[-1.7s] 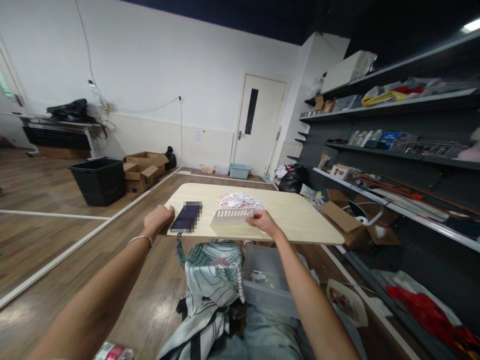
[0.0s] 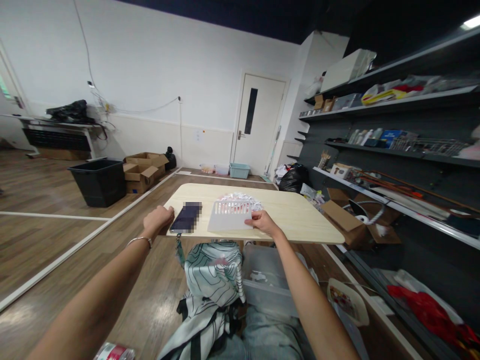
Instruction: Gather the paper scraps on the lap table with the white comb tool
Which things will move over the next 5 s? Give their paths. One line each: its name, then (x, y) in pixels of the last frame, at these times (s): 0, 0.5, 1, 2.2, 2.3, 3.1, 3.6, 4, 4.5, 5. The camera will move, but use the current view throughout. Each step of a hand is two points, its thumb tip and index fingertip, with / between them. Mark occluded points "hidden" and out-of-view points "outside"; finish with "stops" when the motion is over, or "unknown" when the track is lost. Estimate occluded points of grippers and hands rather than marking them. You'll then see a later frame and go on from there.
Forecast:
right hand: (244, 222)/(244, 222) (245, 223)/(244, 221) (245, 223)/(245, 223) (245, 224)/(245, 222) (246, 224)/(245, 223) (245, 226)/(246, 226) (245, 226)/(250, 228) stops

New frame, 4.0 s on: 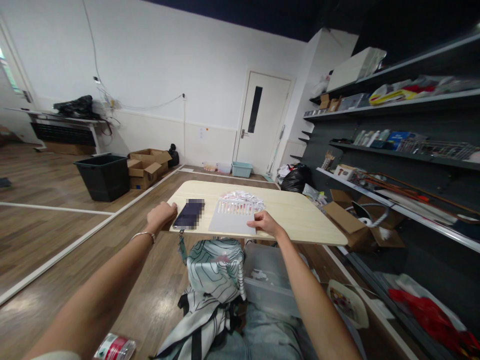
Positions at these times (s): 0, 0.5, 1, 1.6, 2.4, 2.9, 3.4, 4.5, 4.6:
white slotted plastic comb tool: (234, 218) (235, 220) (234, 220) (234, 219) (239, 206) (239, 208) (239, 209) (243, 210) (244, 211)
right hand: (247, 225)/(251, 227) (247, 224)/(254, 227) (247, 226)/(253, 229) (247, 224)/(253, 228) (250, 213)/(251, 216) (251, 211)/(252, 214) (252, 210)/(252, 211) (255, 206)/(254, 206) (255, 207)/(253, 207)

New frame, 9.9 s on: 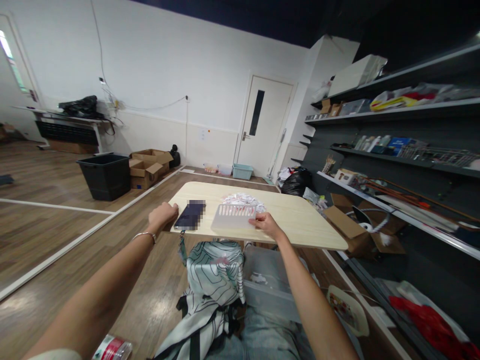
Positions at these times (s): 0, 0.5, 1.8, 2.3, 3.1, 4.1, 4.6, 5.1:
white slotted plastic comb tool: (235, 217) (235, 218) (245, 202) (249, 205) (249, 208) stops
right hand: (249, 221)/(253, 226) (249, 223)/(255, 228) (256, 208)/(257, 214) (260, 205)/(262, 209) (260, 206)/(262, 210) (258, 207)/(260, 211) stops

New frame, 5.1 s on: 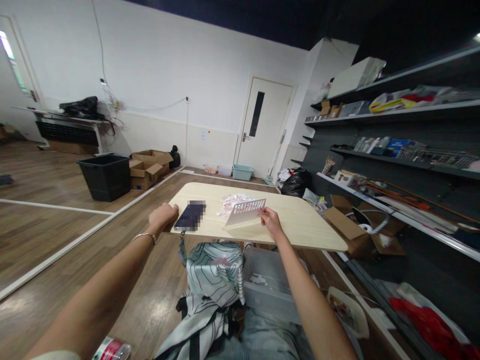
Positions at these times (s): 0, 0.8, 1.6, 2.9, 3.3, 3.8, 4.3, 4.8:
white slotted plastic comb tool: (246, 211) (245, 214) (244, 216) (244, 216) (240, 216) (237, 217) stops
right hand: (256, 208)/(259, 214) (255, 210)/(256, 214) (255, 211)/(257, 216) (255, 212)/(258, 217) (252, 212)/(254, 218) (251, 216)/(254, 224) (250, 217)/(258, 227) (248, 219)/(258, 228)

